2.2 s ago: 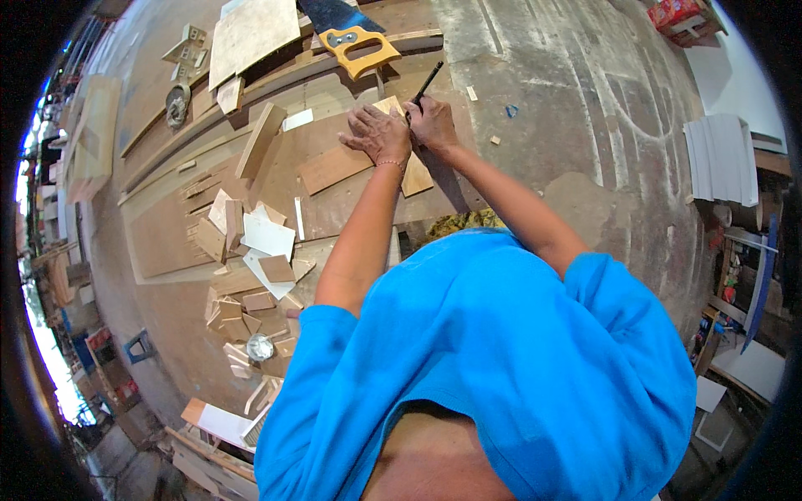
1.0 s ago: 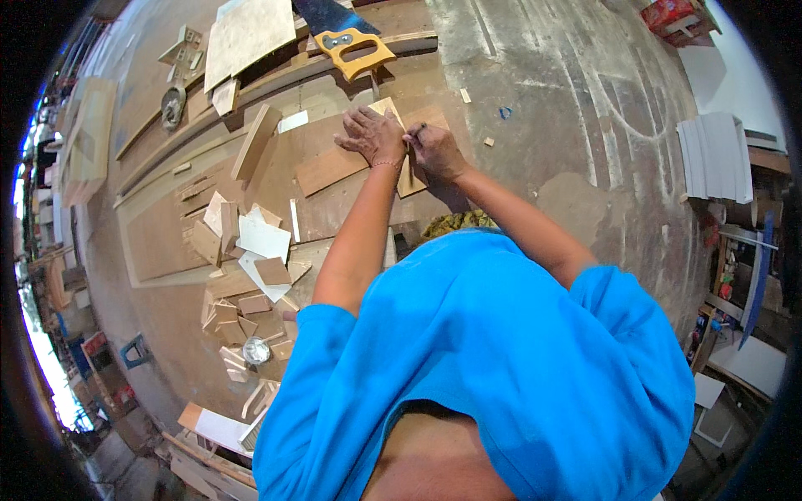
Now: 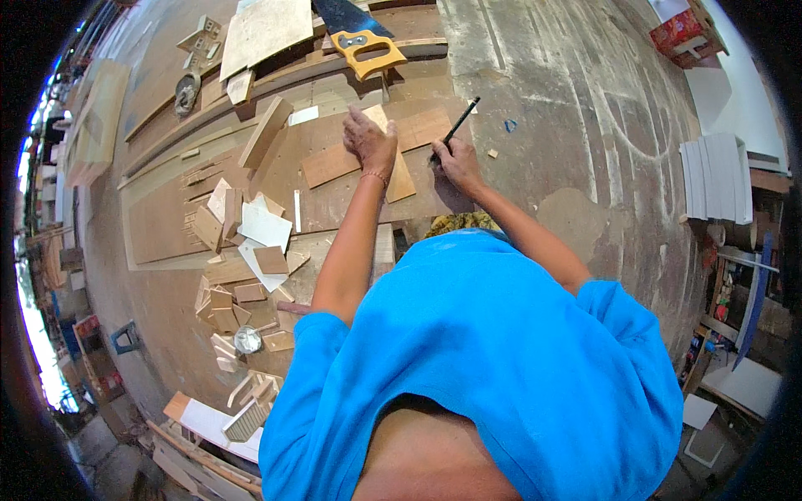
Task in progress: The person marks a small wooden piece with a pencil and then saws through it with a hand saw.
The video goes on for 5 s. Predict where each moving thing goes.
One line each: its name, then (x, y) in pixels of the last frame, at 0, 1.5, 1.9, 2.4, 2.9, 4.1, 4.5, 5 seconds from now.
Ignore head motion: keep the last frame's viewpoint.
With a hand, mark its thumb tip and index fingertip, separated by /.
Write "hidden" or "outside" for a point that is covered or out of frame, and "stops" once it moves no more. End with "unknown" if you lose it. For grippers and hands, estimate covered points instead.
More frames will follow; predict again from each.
black pencil: (459, 123) (311, 192) stops
pale rectangular wooden block: (390, 155) (297, 198) stops
left hand: (391, 122)/(348, 107) (410, 137)/(407, 137) (411, 135)/(408, 137) (423, 125)/(418, 126) (443, 118)/(439, 115) (452, 108)/(454, 114) (414, 96)/(414, 103) (390, 99)/(398, 103)
right hand: (432, 142)/(440, 155) (449, 98)/(418, 111) (452, 96)/(421, 110) (463, 90)/(433, 101) (482, 81)/(456, 92) (478, 82)/(471, 89) (446, 82)/(446, 89) (404, 101)/(403, 99)

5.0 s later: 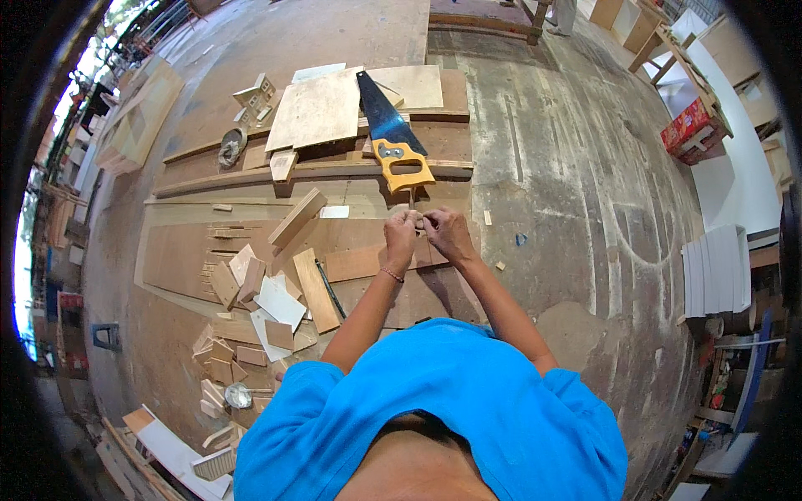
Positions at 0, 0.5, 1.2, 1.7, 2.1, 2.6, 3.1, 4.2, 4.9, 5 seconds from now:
hand saw with yellow handle: (392, 135) (392, 135) (392, 135) (392, 134) (399, 133) (513, 141) (529, 179) (491, 189) (483, 187) (483, 187)
thin brown plywood strip: (380, 259) (380, 259) (380, 259) (379, 259) (382, 253) (428, 199) (442, 191) (432, 186) stops
left hand: (414, 213)/(420, 218) (415, 211)/(418, 220) (412, 208)/(421, 209) (426, 258)/(413, 227) (427, 264)/(422, 234) (450, 217)/(451, 191) (468, 209)/(465, 187) (463, 201)/(465, 186) stops
right hand: (426, 219)/(426, 216) (420, 218)/(428, 214) (420, 209)/(427, 208) (404, 181)/(405, 179) (402, 178)/(405, 171) (524, 174)/(519, 182) (530, 213)/(526, 222) (501, 229)/(498, 236) (493, 229)/(491, 237) (493, 229)/(491, 237)

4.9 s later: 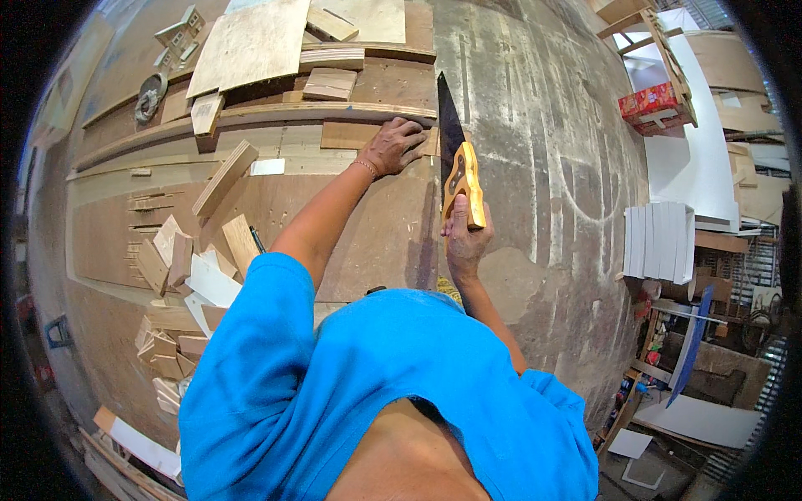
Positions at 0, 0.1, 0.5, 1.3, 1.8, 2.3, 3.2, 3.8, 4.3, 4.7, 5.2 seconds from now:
hand saw with yellow handle: (459, 152) (459, 152) (466, 149) (464, 150) (462, 151) (464, 148) (491, 145) (463, 145) (465, 151) (458, 123) (468, 157)
right hand: (461, 198)/(456, 204) (462, 199)/(457, 204) (468, 198)/(463, 201) (456, 199)/(453, 209) (455, 201)/(452, 207) (459, 193)/(456, 203) (488, 198)/(481, 206) (459, 193)/(456, 205) (461, 201)/(458, 206) (458, 152)/(459, 163) (466, 199)/(465, 212)

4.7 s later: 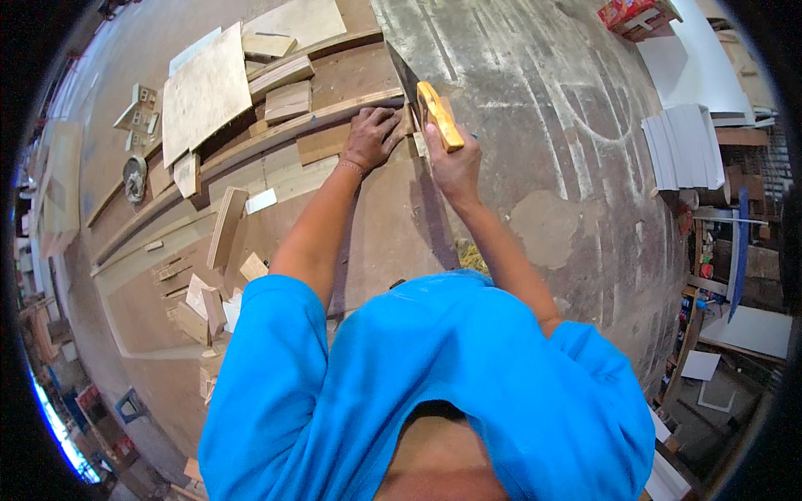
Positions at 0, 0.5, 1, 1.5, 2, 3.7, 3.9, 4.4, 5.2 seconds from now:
hand saw with yellow handle: (421, 95) (440, 129) (412, 91) (445, 144) (421, 89) (439, 138) (419, 106) (456, 155) (423, 107)
right hand: (433, 125)/(440, 134) (454, 173)/(460, 184) (420, 112)/(427, 124) (465, 194)/(468, 204) (433, 107)/(439, 115) (450, 182)/(459, 188) (425, 147)/(436, 151) (467, 208)/(475, 214) (430, 146)/(441, 152)

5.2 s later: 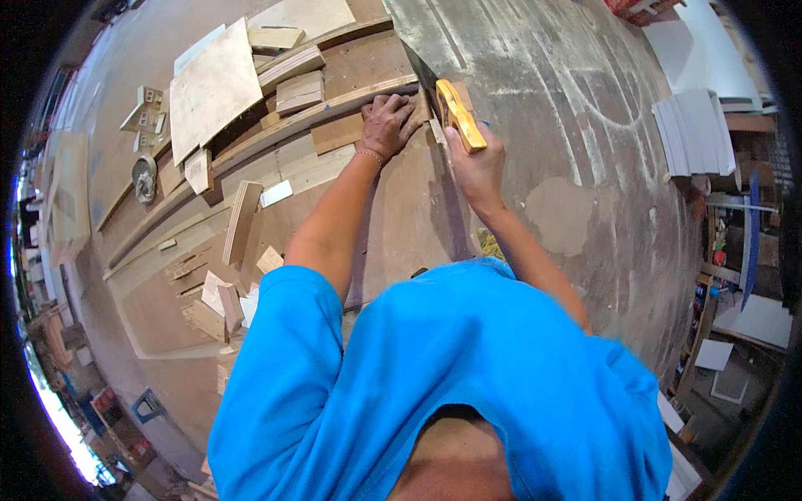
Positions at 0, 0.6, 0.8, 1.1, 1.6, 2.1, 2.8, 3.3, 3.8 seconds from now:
hand saw with yellow handle: (440, 93) (475, 150) (440, 93) (434, 88) (475, 155) (443, 95) (455, 123) (474, 137) (443, 96)
right hand: (449, 131)/(460, 137) (490, 204)/(495, 213) (454, 125)/(462, 130) (444, 122)/(454, 127) (493, 217)/(499, 223) (453, 132)/(463, 138) (472, 167)/(480, 171) (493, 185)/(499, 191) (459, 133)/(468, 137)

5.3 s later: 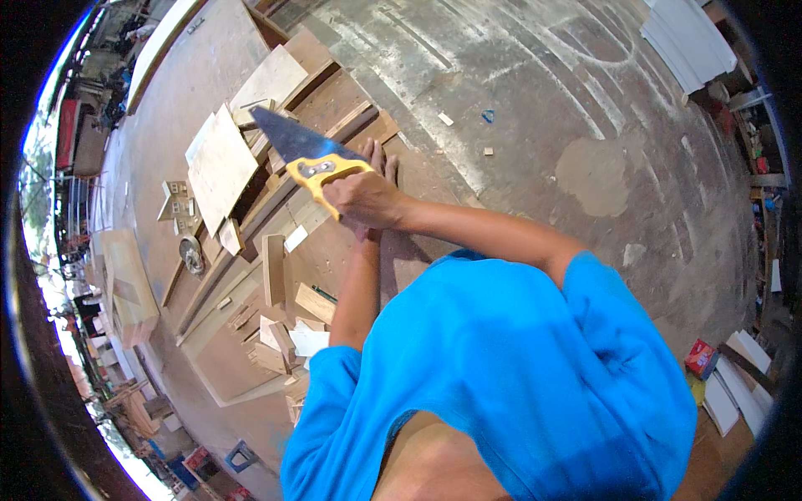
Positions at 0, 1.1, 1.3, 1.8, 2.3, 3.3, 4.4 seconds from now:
hand saw with yellow handle: (305, 155) (300, 199) stops
thin brown plywood strip: (367, 140) (352, 150) stops
left hand: (386, 168)/(366, 152) (387, 182)/(366, 169) (386, 182)/(364, 171) (408, 181)/(363, 187) (405, 181)/(357, 189) (406, 182)/(360, 189) (412, 133)/(364, 140)
right hand: (333, 212)/(334, 206) (366, 229)/(369, 217) (385, 241)/(385, 229) (474, 207)/(466, 201) (502, 152)/(499, 151) (490, 114)/(487, 115) (490, 145)/(496, 143)

